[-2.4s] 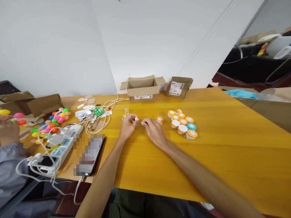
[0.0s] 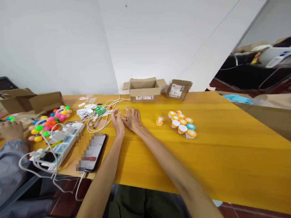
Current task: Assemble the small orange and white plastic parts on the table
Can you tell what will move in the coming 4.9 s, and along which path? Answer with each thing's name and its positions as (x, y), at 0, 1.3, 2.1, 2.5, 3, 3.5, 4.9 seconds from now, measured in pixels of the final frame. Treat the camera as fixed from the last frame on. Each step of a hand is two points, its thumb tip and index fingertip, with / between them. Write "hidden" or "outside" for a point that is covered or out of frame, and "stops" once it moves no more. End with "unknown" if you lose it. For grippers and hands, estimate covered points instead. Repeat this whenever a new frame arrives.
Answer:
left hand: (118, 113)/(118, 110) (119, 114)/(119, 112) (127, 119)/(128, 117) (125, 120)/(125, 118) (124, 119)/(123, 113) (125, 119)/(124, 114) (123, 121)/(126, 117)
right hand: (121, 119)/(125, 108) (120, 110)/(121, 104) (134, 109)/(130, 111) (130, 119)/(128, 115) (129, 119)/(125, 115) (130, 119)/(128, 114) (133, 124)/(129, 119)

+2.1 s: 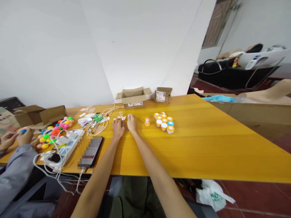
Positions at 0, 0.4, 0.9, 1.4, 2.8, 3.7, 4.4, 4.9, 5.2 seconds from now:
round orange plastic base: (147, 124) (147, 124) (147, 124) (147, 124) (147, 124) hidden (136, 129) stops
white plastic wheel insert: (147, 121) (147, 121) (147, 121) (147, 121) (147, 121) hidden (135, 127) stops
clear plastic cup: (147, 121) (147, 121) (147, 121) (147, 121) (147, 121) hidden (134, 127) stops
left hand: (122, 124)/(123, 122) (121, 125)/(121, 123) (120, 124)/(119, 120) (121, 125)/(120, 120) (119, 126)/(122, 122) (123, 124)/(126, 120) (137, 128)/(137, 126) stops
right hand: (128, 115)/(124, 117) (124, 124)/(123, 121) (124, 124)/(121, 121) (124, 124)/(123, 119) (127, 128)/(124, 124) (145, 125)/(143, 118) (136, 131)/(134, 123) (135, 131)/(134, 127) (135, 132)/(134, 129)

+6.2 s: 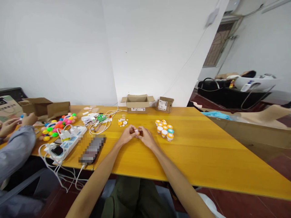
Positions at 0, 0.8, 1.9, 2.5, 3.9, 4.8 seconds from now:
clear plastic cup: (136, 131) (136, 131) (131, 127) (134, 128) hidden (138, 118)
left hand: (140, 133)/(136, 131) (140, 133)/(138, 132) (132, 125)/(131, 124) (136, 131)/(134, 126) (139, 131)/(137, 132) (140, 132)/(136, 135)
right hand: (136, 136)/(135, 129) (135, 137)/(135, 129) (134, 138)/(133, 130) (133, 134)/(133, 129) (138, 130)/(135, 130) (138, 131)/(135, 131)

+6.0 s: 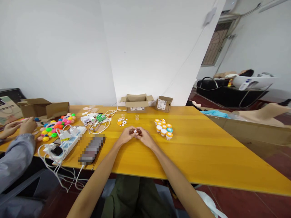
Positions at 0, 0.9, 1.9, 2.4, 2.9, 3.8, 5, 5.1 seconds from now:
white plastic wheel insert: (135, 131) (136, 131) (135, 130) (136, 130) (136, 130) (136, 130) (141, 129) (141, 129)
right hand: (133, 136)/(133, 131) (136, 133)/(134, 131) (136, 133)/(134, 133) (137, 133)/(134, 134) (136, 133)/(133, 134) (136, 132)/(134, 135) (139, 129)/(137, 128) (139, 129)/(138, 129)

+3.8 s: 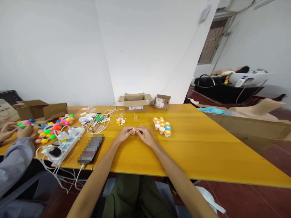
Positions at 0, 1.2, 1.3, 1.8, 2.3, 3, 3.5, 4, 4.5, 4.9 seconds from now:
white plastic wheel insert: (135, 129) (140, 128) (140, 128) (140, 127) (138, 129) (135, 128) stops
left hand: (137, 130)/(137, 133) (137, 133)/(134, 129) (137, 133)/(134, 129) (135, 133)/(135, 129) (138, 132)/(138, 129) (135, 129)/(134, 128) stops
right hand: (135, 132)/(133, 134) (138, 128)/(136, 128) (138, 128)/(137, 128) (139, 127)/(136, 127) (136, 130)/(137, 126) (134, 131)/(135, 129) (135, 131)/(135, 130) stops

